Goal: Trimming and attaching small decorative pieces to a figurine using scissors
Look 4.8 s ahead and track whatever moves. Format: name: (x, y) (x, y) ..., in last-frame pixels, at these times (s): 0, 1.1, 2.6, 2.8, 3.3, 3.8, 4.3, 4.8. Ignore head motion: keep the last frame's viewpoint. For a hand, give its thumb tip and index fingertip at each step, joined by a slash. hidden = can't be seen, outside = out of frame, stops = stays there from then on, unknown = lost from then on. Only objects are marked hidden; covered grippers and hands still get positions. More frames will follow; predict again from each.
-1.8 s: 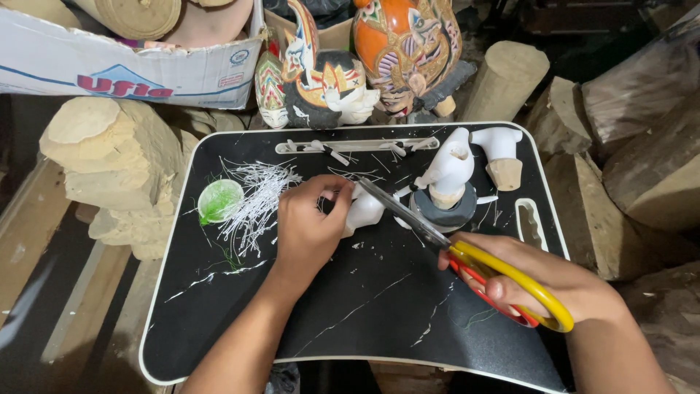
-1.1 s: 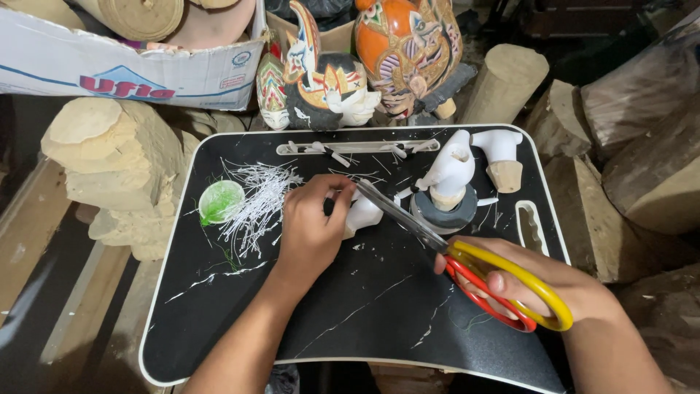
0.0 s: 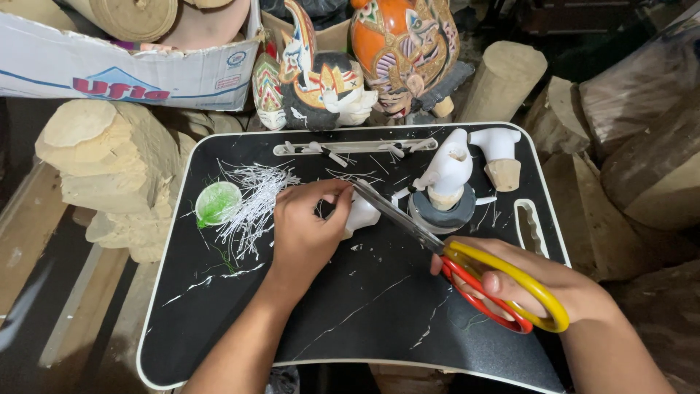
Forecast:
white puppet torso with jointed arms: (362, 213) (362, 214) (366, 207) (368, 207) (370, 208) (371, 210) (373, 212) (374, 247)
left hand: (347, 191)/(351, 194) (347, 192)/(351, 195) (354, 203)/(354, 182) (355, 201)/(356, 187) (356, 202)/(363, 189) (353, 204)/(365, 185) (357, 208)/(367, 196) (367, 202)/(367, 199)
right hand: (488, 284)/(435, 273) (481, 275)/(431, 278) (513, 270)/(434, 265) (513, 266)/(434, 269) (499, 269)/(433, 265) (494, 270)/(433, 265) (490, 273)/(435, 269) (486, 271)/(435, 269)

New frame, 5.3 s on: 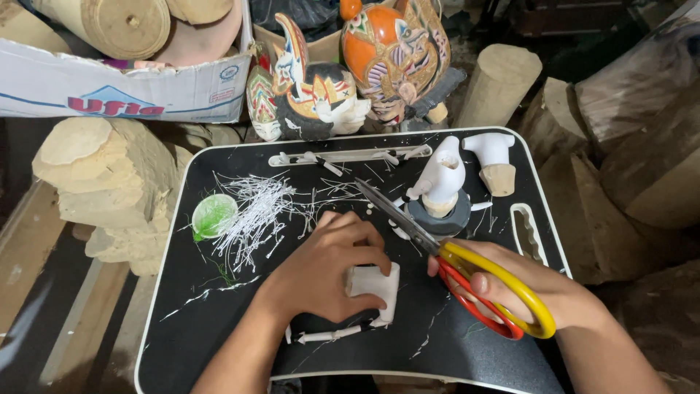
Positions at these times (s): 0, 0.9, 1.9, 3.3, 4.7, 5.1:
white puppet torso with jointed arms: (370, 286) (372, 264) (373, 252) (359, 233) (338, 210) (354, 208)
left hand: (386, 303)/(386, 279) (365, 278)/(386, 250) (368, 262)/(385, 242) (372, 231)/(355, 197) (321, 195)/(310, 191) (339, 199)/(322, 194)

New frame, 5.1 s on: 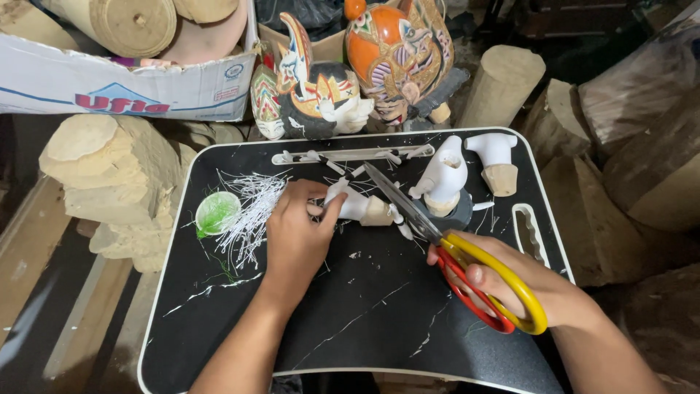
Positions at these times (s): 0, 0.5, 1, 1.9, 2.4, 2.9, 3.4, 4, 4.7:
scissors with red and yellow handles: (451, 247) (451, 248) (449, 248) (448, 262) (441, 261) (435, 261) (431, 258) stops
right hand: (475, 272)/(429, 268) (476, 273)/(430, 269) (475, 276)/(429, 271) (483, 294)/(431, 284) (479, 286)/(426, 279) (471, 282)/(417, 285) (465, 273)/(412, 282) (467, 259)/(412, 285) (455, 256)/(415, 288)

